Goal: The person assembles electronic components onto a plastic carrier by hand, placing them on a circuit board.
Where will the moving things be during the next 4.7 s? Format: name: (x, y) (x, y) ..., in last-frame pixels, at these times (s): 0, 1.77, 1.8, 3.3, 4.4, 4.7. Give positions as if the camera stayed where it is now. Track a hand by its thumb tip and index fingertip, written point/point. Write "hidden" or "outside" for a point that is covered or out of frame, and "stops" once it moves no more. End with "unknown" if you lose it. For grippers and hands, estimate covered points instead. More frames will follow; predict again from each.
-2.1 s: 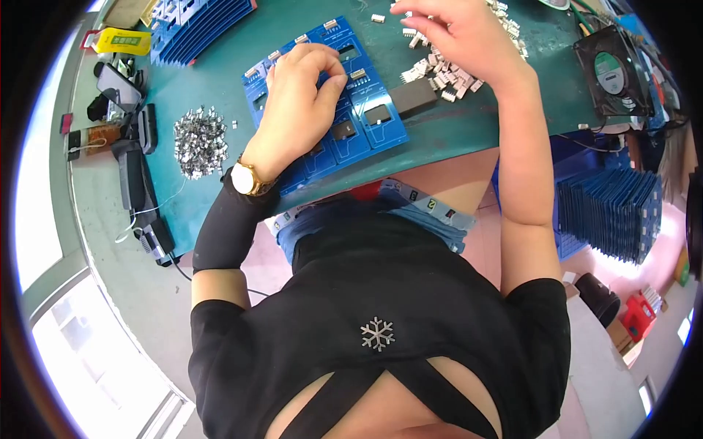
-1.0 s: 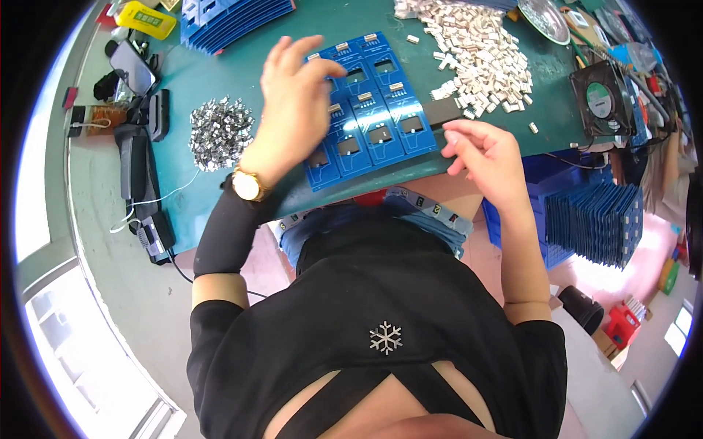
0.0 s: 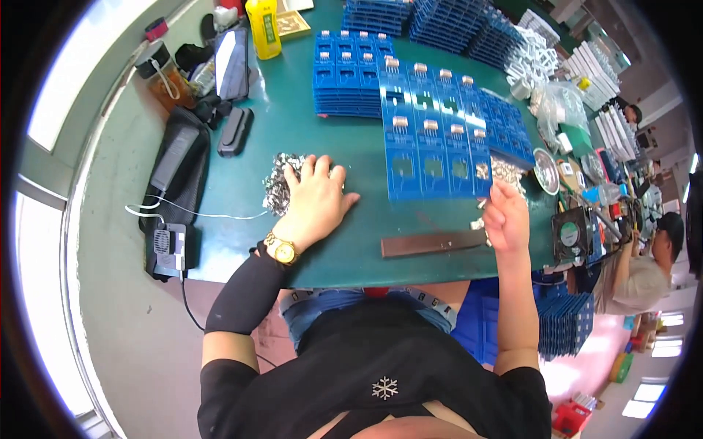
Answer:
blue circuit board panel: (435, 130) (355, 58) (356, 58) hidden hidden hidden
blue circuit board panel: (506, 126) (506, 126) (506, 126) (436, 218) (419, 223) (419, 223)
left hand: (349, 194)/(337, 173) (347, 195)/(339, 172) (346, 195)/(339, 172) (344, 198)/(344, 192) (366, 158)/(364, 152) (366, 154)/(364, 152)
right hand: (493, 187)/(486, 180) (402, 79)/(405, 84) (401, 79)/(405, 84) (441, 264)/(431, 250) (469, 165)/(465, 159) (456, 166)/(455, 162)

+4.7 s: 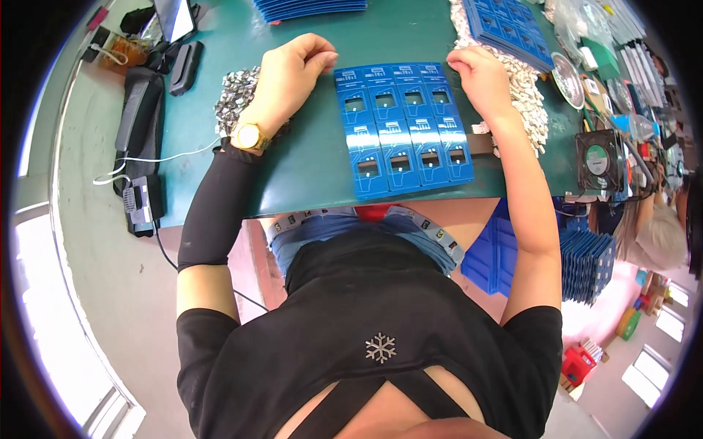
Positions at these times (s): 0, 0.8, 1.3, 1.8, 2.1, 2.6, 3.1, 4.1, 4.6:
left hand: (329, 54)/(328, 52) (330, 73)/(328, 70) (333, 73)/(328, 69) (334, 74)/(329, 69) (332, 72)/(327, 68) (331, 72)/(326, 69) (336, 72)/(331, 68) (255, 59)/(247, 60) (251, 46)/(249, 42)
right hand: (452, 62)/(450, 58) (352, 67)/(348, 63) (352, 63)/(345, 61) (350, 66)/(343, 65) (349, 68)/(343, 65) (351, 69)/(345, 69) (472, 79)/(458, 70) (485, 98)/(484, 95) (392, 60)/(387, 54)

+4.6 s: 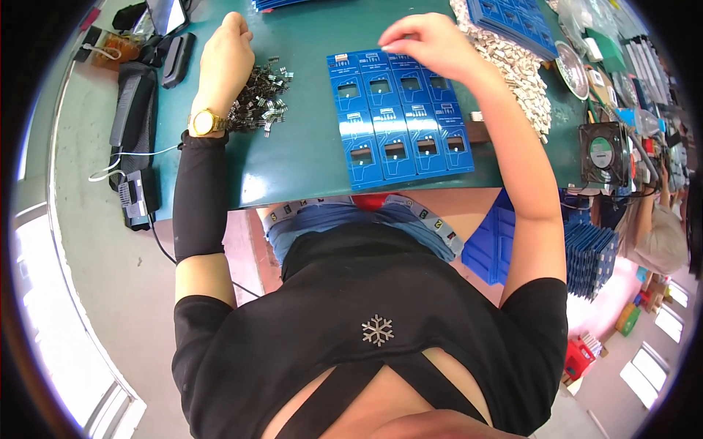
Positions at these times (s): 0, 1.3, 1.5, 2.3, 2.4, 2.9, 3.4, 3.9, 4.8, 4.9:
small white connector: (383, 48) (366, 58) stops
small white connector: hidden hidden hidden (464, 67) (462, 65) (449, 46) (453, 53) (443, 51) (400, 52) (399, 53)
left hand: (245, 34)/(243, 30) (339, 35)/(337, 28) (342, 31)/(344, 30) (351, 56)/(347, 53) (355, 54)/(351, 51) (351, 57)/(348, 52) (354, 61)/(350, 55) (288, 45)/(280, 34) (275, 44)/(272, 39) (279, 29)/(274, 25)
right hand: (390, 46)/(386, 40) (370, 50)/(362, 48) (374, 53)/(370, 49) (466, 72)/(464, 62) (463, 66)/(463, 57) (447, 46)/(447, 38) (452, 50)/(448, 40) (442, 54)/(437, 45) (400, 49)/(394, 46) (400, 49)/(393, 46)

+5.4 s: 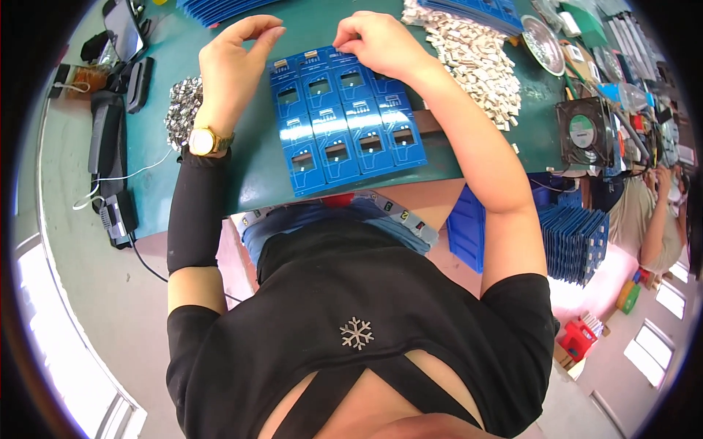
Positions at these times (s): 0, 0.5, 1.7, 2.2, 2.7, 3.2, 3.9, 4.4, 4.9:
small white connector: hidden hidden (394, 23) (378, 31) (368, 40) (369, 41) (369, 43) stops
left hand: (282, 31)/(276, 21) (322, 30)/(316, 27) (333, 45)/(326, 44) (342, 47)/(333, 46) (327, 52)/(322, 47) (325, 50)/(322, 45) (326, 49)/(322, 44) (325, 53)/(322, 48) (330, 54)/(329, 49)
right hand: (339, 46)/(338, 41) (427, 41)/(422, 34) (399, 22)/(397, 17) (383, 28)/(378, 24) (372, 37)/(366, 34) (372, 37)/(367, 35) (375, 40)/(369, 36) (429, 38)/(431, 37) (426, 35)/(431, 32)

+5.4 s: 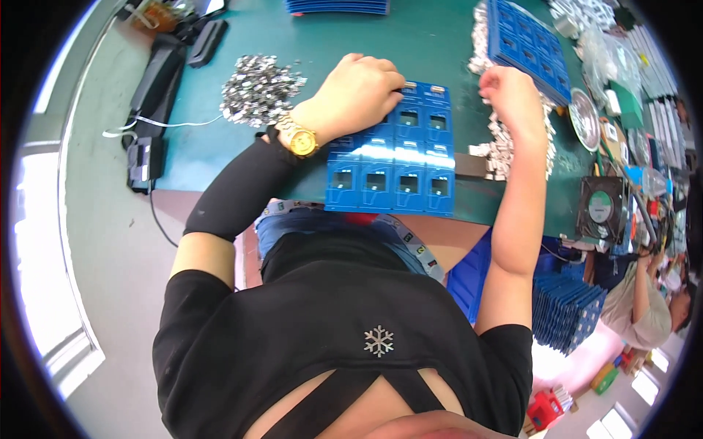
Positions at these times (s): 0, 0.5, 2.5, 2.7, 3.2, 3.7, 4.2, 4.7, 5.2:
small white connector: hidden hidden (469, 102) (468, 106) (470, 104) (470, 103) (462, 91) (462, 85) (349, 136)
left hand: (398, 93)/(400, 82) (299, 59)/(295, 53) (416, 82)/(408, 77) (413, 81)/(405, 77) (412, 80)/(405, 76) (414, 82)/(409, 76) (414, 87)/(408, 79) (299, 80)/(297, 70) (311, 83)/(304, 79)
right hand: (485, 90)/(484, 85) (478, 86)/(480, 84) (469, 104)/(466, 94) (469, 106)/(466, 94) (471, 105)/(468, 96) (470, 104)/(472, 97) (461, 95)/(460, 86) (465, 90)/(465, 82) (361, 135)/(357, 129)

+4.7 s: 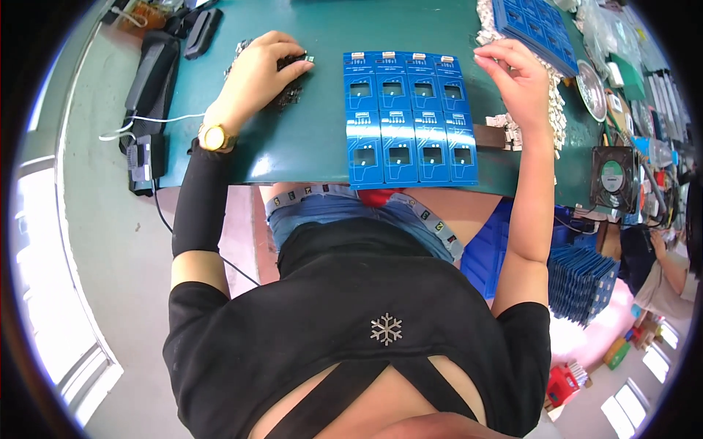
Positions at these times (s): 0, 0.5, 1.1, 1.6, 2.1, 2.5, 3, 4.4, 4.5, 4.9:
small white connector: (476, 55) (364, 110) (358, 115) (363, 99) stops
small white connector: hidden hidden hidden hidden (489, 62) (428, 77) (401, 95) stops
left hand: (303, 59)/(300, 49) (317, 61)/(308, 57) (300, 48)/(292, 41) (295, 49)/(292, 41) (318, 68)/(324, 55) (353, 84)/(352, 76) (349, 89)/(349, 80) (339, 85)/(337, 81) (340, 83)/(339, 82) (348, 93)/(347, 93)
right hand: (477, 60)/(476, 53) (376, 109)/(371, 103) (376, 114)/(369, 108) (386, 92)/(380, 87) (496, 64)/(498, 58) (438, 78)/(434, 71) (407, 90)/(403, 86) (460, 69)/(457, 58) (496, 67)/(499, 58) (491, 73)/(493, 66)

